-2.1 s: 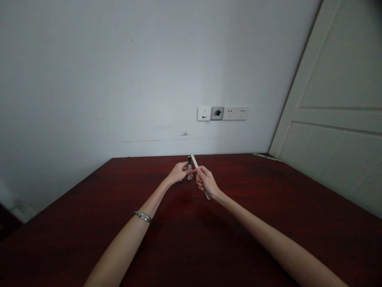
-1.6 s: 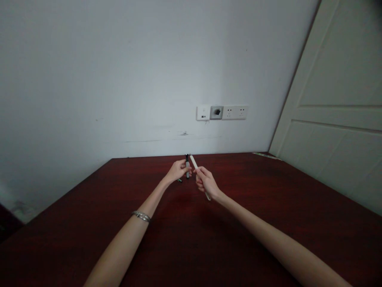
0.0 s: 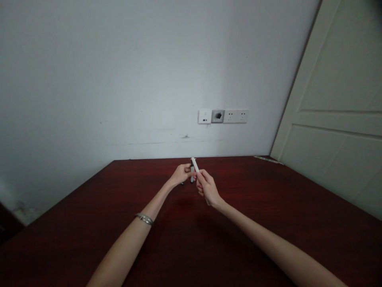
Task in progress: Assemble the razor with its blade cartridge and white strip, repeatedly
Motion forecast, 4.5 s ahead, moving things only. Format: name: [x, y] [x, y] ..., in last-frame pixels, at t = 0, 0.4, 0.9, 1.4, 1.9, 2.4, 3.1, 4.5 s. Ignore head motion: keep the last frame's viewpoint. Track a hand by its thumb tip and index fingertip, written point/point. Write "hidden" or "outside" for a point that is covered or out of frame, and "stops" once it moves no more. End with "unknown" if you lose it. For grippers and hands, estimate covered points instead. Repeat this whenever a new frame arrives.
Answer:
white toothbrush-like strip: [201, 180] [200, 184] [200, 182] [216, 162] [217, 161] [213, 161] stops
right hand: [197, 172]/[197, 177] [197, 175]/[196, 180] [197, 175]/[195, 179] [204, 158]/[212, 168] [208, 155]/[212, 162] [204, 155]/[208, 162] [205, 154]/[208, 163] [207, 157]/[210, 165]

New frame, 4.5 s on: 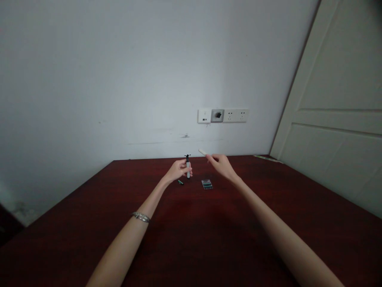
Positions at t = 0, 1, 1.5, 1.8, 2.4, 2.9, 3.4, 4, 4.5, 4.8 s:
white toothbrush-like strip: [213, 159] [198, 181] [204, 173] [208, 169] [214, 162] [219, 158] [216, 160] [214, 156] [208, 159] [208, 159]
right hand: [207, 156]/[209, 165] [193, 170]/[193, 177] unknown

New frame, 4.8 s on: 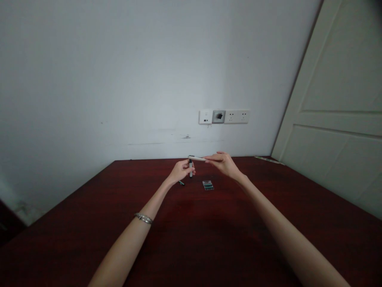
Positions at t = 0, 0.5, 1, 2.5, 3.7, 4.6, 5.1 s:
right hand: [206, 162]/[203, 159] [207, 163]/[204, 160] [208, 162]/[203, 155] [207, 170]/[199, 160] [210, 169]/[204, 161] [212, 170]/[204, 163] [213, 170]/[204, 162]

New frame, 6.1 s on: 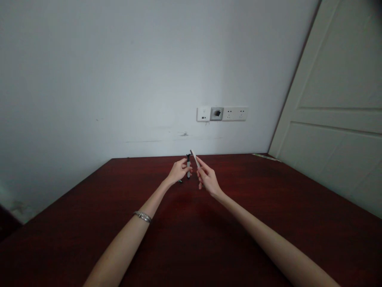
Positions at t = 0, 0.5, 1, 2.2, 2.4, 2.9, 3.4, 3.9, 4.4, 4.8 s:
grey and black razor handle: [189, 166] [187, 166] [188, 166] [180, 161] [177, 160] [177, 160] [178, 161] stops
white toothbrush-like strip: [199, 167] [197, 173] [193, 170] [199, 169] [200, 176] [206, 187] [198, 194] stops
left hand: [192, 169]/[192, 165] [191, 169]/[190, 165] [190, 168]/[189, 164] [183, 163]/[182, 160] [180, 161]/[179, 158] [180, 161]/[179, 159] [181, 162]/[180, 160] [182, 163]/[181, 161] stops
right hand: [198, 168]/[197, 157] [195, 172]/[194, 162] [192, 171]/[190, 161] [198, 168]/[196, 168] [199, 176]/[197, 176] [204, 186]/[201, 178] [195, 191]/[196, 190] [192, 191]/[194, 191] [192, 185]/[196, 187] [208, 172]/[206, 169]

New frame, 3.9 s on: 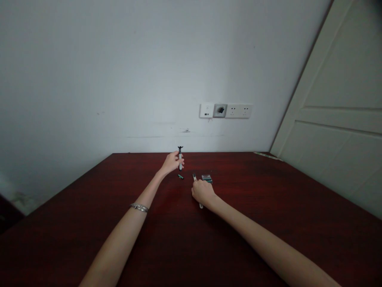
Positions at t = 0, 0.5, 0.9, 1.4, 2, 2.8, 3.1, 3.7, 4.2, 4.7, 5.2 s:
dark razor blade cartridge: hidden hidden hidden hidden hidden [207, 179] [208, 179] [205, 170] [204, 165] [202, 163] [201, 162]
right hand: [194, 187]/[195, 188] [194, 182]/[197, 184] [210, 170]/[207, 167] [209, 177]/[206, 179] [208, 178]/[206, 180] [208, 177]/[207, 179] [208, 177]/[207, 180] [209, 170]/[207, 172] [206, 164]/[203, 164] [206, 164]/[201, 160] [203, 162]/[201, 160]

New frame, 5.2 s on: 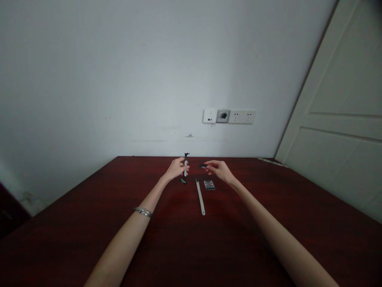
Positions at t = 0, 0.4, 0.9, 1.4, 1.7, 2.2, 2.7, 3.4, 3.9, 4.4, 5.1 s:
grey and black razor handle: [186, 165] [188, 166] [195, 169] stops
dark razor blade cartridge: [204, 167] [204, 159] [202, 157] [198, 157] stops
left hand: [190, 167]/[188, 164] [194, 169]/[188, 165] [201, 174]/[195, 170] [202, 173]/[197, 172] [201, 173]/[196, 172] [201, 173]/[196, 172] [201, 173]/[196, 172] [201, 173]/[196, 172] [201, 172]/[197, 174] stops
right hand: [206, 167]/[204, 164] [207, 161]/[206, 159] [206, 159]/[204, 157] [202, 159]/[200, 157] [202, 160]/[200, 157] [202, 160]/[199, 157] stops

